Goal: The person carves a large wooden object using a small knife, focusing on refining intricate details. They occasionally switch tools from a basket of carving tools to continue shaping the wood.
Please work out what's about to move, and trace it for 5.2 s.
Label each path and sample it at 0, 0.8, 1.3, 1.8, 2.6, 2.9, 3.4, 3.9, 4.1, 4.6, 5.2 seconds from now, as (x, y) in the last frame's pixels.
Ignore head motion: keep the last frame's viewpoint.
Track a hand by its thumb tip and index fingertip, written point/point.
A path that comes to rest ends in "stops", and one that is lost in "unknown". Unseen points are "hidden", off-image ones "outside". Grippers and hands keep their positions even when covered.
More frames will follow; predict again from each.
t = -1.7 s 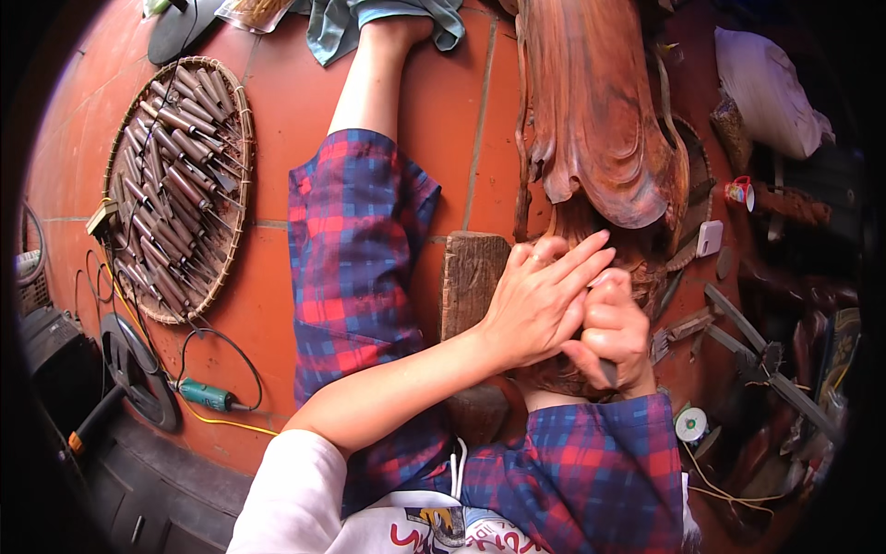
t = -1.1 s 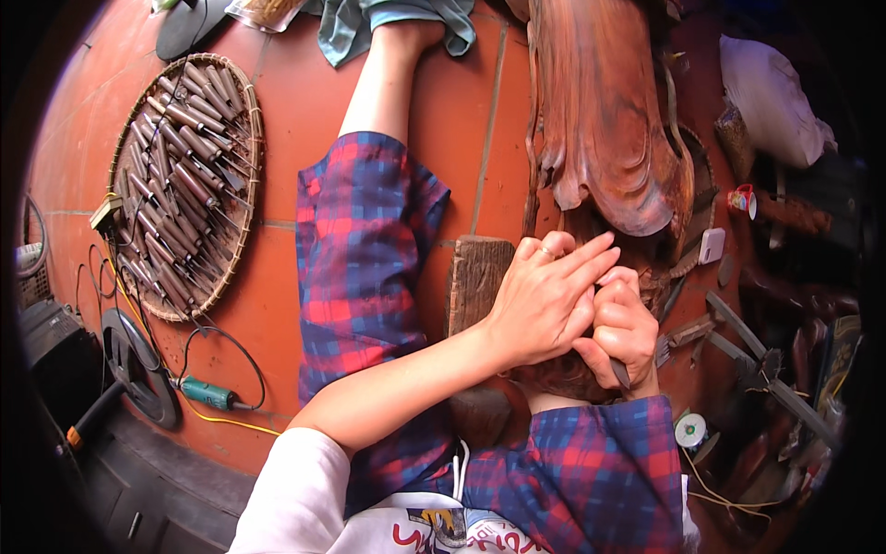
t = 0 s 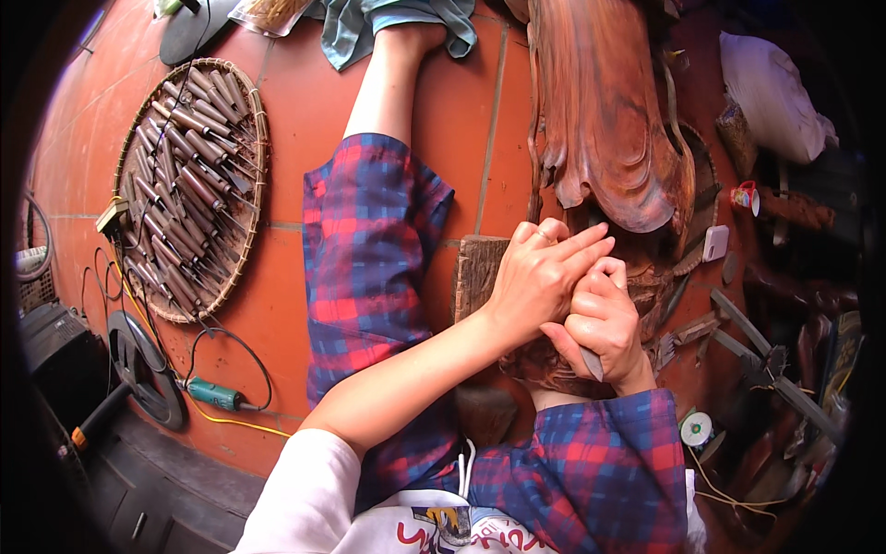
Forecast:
flat steel scraper blade: (587, 321) (598, 313) (618, 295) (598, 308) (596, 352) (510, 351) (530, 298) (526, 285) stops
left hand: (588, 278)/(607, 237) (590, 303)/(609, 270) (589, 282)/(595, 253) (576, 294)/(589, 266) (536, 290)/(545, 265) (548, 310)/(557, 278) (556, 284)/(562, 242) (543, 262)/(561, 227) (539, 256)/(561, 221) (555, 267)/(561, 227) (561, 270)/(557, 234)
right hand: (540, 330)/(566, 337) (543, 385)/(579, 355) (565, 337)/(605, 329) (554, 345)/(584, 342) (597, 363)/(567, 336) (528, 364)/(513, 323) (466, 367)/(491, 344) (473, 333)/(491, 310) (467, 325)/(493, 306) (475, 317)/(491, 302) (482, 295)/(486, 274)

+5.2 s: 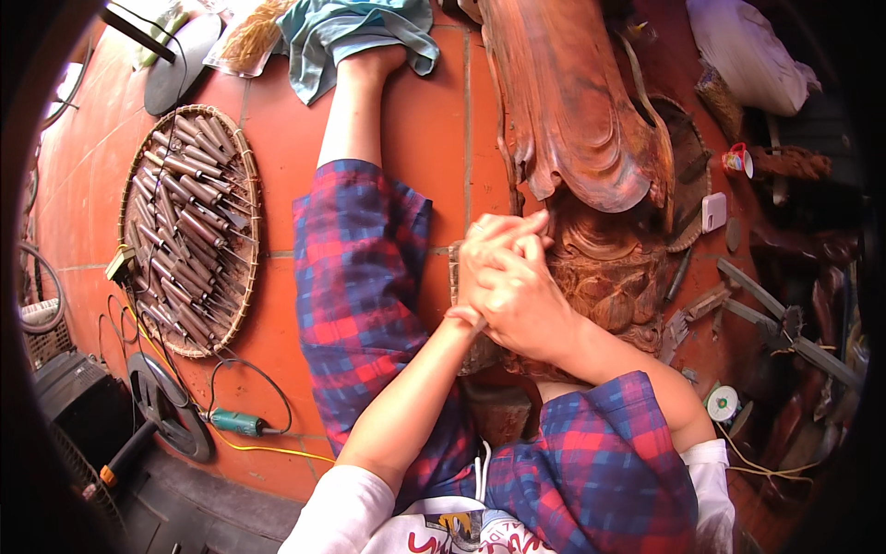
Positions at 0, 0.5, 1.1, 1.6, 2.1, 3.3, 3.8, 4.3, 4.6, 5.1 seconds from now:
flat steel scraper blade: (512, 277) (514, 289) (685, 326) (674, 327) (691, 327) (666, 300) (624, 301) (619, 290) (608, 293) (614, 276)
rough wooden support block: (460, 296) (460, 296) (483, 298) (487, 298) (495, 300) (490, 284) stops
left hand: (549, 258)/(541, 223) (544, 261)/(540, 228) (472, 269)/(433, 254) (472, 272)/(444, 246) (487, 265)/(448, 237) (629, 372)/(615, 349) (612, 318)/(620, 245) (593, 314)/(612, 238) (584, 313)/(600, 236) (596, 298)/(608, 212)
right hand: (474, 294)/(476, 272) (466, 324)/(477, 308) (619, 325)/(656, 291) (612, 337)/(642, 305) (638, 337)/(663, 311) (646, 307)/(651, 273) (613, 296)/(612, 288) (609, 303)/(611, 290) (596, 308)/(600, 298) (600, 282)/(600, 279)

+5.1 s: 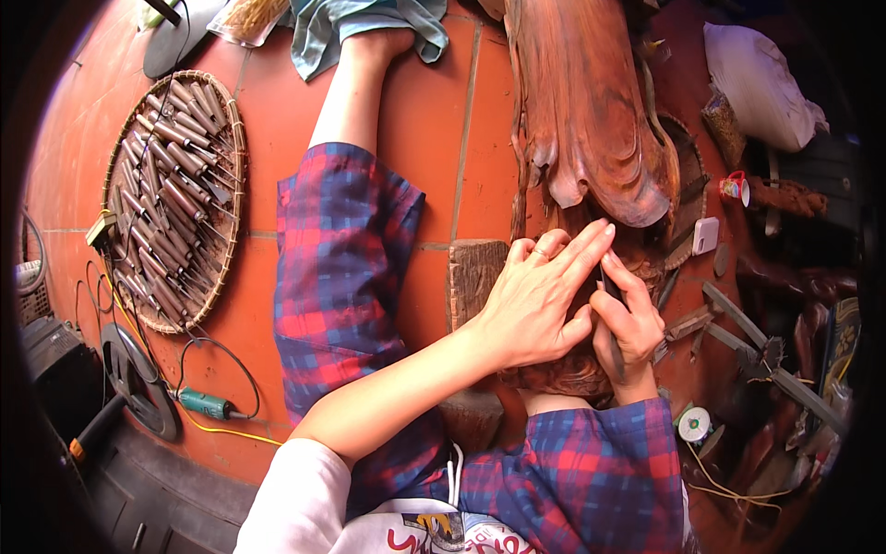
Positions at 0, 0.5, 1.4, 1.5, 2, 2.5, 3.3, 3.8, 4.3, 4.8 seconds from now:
flat steel scraper blade: (604, 294) (581, 300) (610, 310) (603, 311) (599, 312) (603, 307) (601, 307) (618, 323) (642, 338) (636, 347)
left hand: (583, 314)/(605, 228) (566, 317)/(587, 230) (579, 314)/(603, 237) (584, 318)/(598, 237) (577, 328)/(587, 243) (586, 319)/(593, 235) (583, 322)/(587, 241) (576, 326)/(586, 249) (564, 314)/(591, 265) (563, 335)/(572, 322)
right hand: (588, 298)/(589, 296) (561, 306)/(565, 294) (598, 299)/(592, 271) (592, 298)/(586, 270) (588, 308)/(580, 282) (588, 306)/(583, 277) (588, 309)/(578, 279) (593, 317)/(583, 289) (604, 333)/(603, 305) (631, 379)/(599, 342)

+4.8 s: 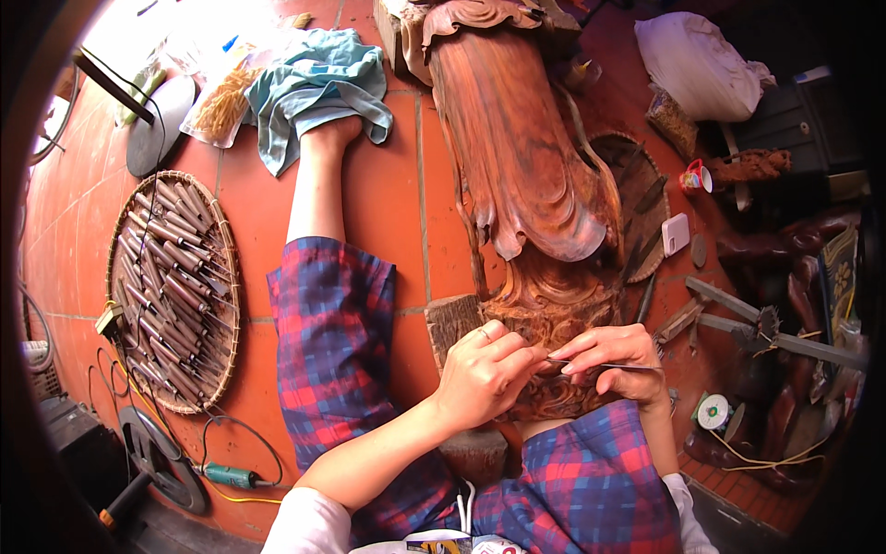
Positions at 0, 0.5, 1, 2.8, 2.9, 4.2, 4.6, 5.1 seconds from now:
flat steel scraper blade: (604, 364) (625, 349) (616, 324) (645, 299) (639, 312) (661, 288) (656, 288) (661, 278)
left hand: (537, 367)/(542, 354) (545, 359)/(552, 321) (566, 384)/(566, 308) (622, 373)/(604, 268) (617, 382)/(599, 279) (650, 370)/(609, 268) (662, 359)/(614, 267) (667, 353)/(620, 262)
right hand: (598, 395)/(566, 367) (617, 361)/(614, 348) (609, 341)/(628, 333) (620, 283)/(643, 298) (616, 295)/(638, 309) (632, 282)/(657, 292) (633, 283)/(657, 291) (642, 274)/(664, 283)

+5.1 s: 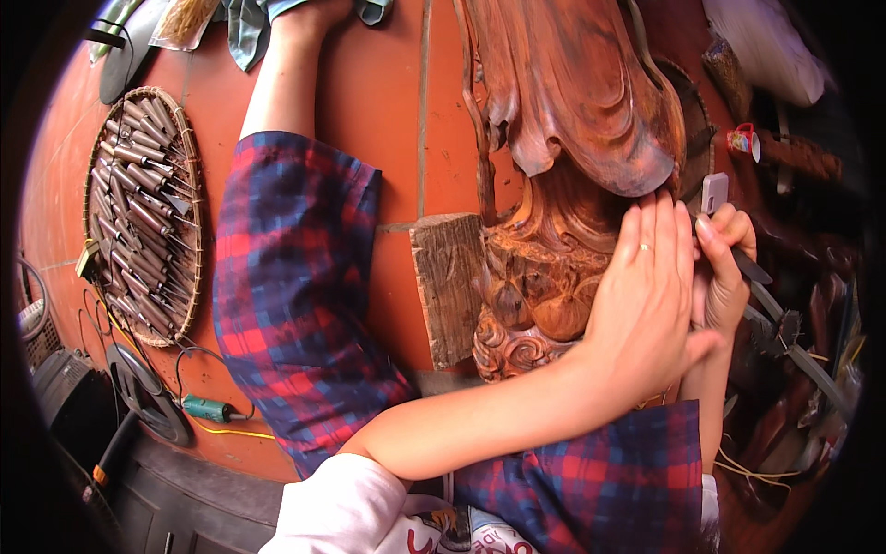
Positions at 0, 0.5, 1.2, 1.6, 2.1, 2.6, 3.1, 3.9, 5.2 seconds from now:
flat steel scraper blade: (720, 249) (717, 281) (714, 255) (697, 276) (696, 275) (628, 309) (642, 294) (649, 315) (649, 348)
left hand: (706, 344)/(677, 214) (684, 365)/(673, 233) (687, 338)/(670, 215) (666, 344)/(659, 219) (657, 364)/(648, 215) (596, 370)/(624, 243) (620, 374)/(643, 230) (616, 377)/(631, 227) (592, 342)/(627, 261)
right hand: (696, 235)/(719, 255) (689, 257)/(711, 277) (684, 239)/(707, 261) (667, 253)/(688, 275) (652, 249)/(674, 275) (620, 335)/(619, 300) (631, 330)/(642, 318) (634, 339)/(646, 320) (621, 376)/(628, 357)

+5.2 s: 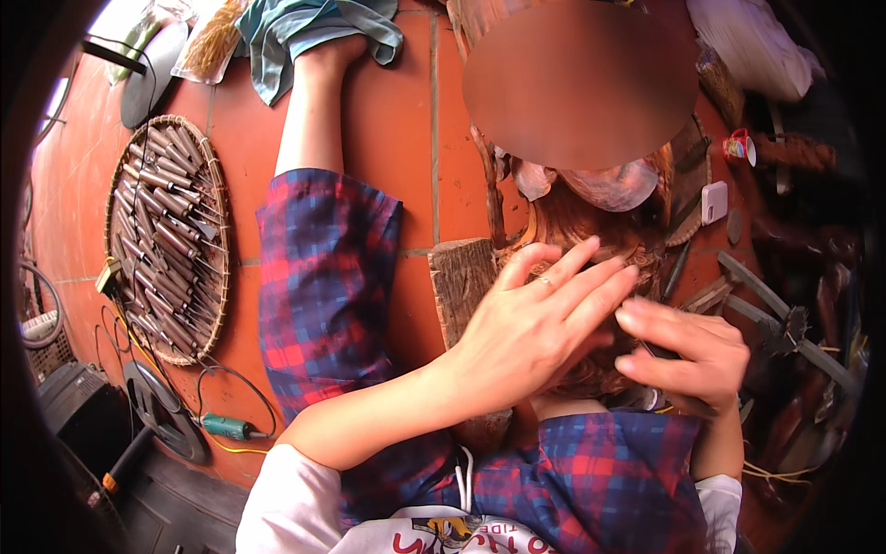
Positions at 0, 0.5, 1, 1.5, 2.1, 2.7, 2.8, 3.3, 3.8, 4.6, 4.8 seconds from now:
flat steel scraper blade: (648, 346) (608, 334) (528, 343) (511, 296) (550, 312) (548, 307) (560, 318) (564, 316) (582, 322) (589, 322) (585, 313)
left hand: (597, 346)/(622, 269) (585, 392)/(575, 402) (550, 304)/(557, 281) (527, 265)/(541, 223) (562, 277)/(567, 239) (541, 278)/(556, 224) (545, 283)/(561, 226) (544, 288)/(559, 238) (566, 291)/(585, 250) (572, 288)/(591, 246) (567, 282)/(586, 239)
right hand: (624, 374)/(628, 355) (581, 358)/(585, 327) (504, 381)/(511, 358) (471, 370)/(481, 343) (500, 378)/(516, 361) (511, 371)/(535, 360) (519, 371)/(544, 362) (532, 373)/(552, 363) (543, 369)/(563, 364) (538, 358)/(573, 360) (533, 368)/(580, 363)

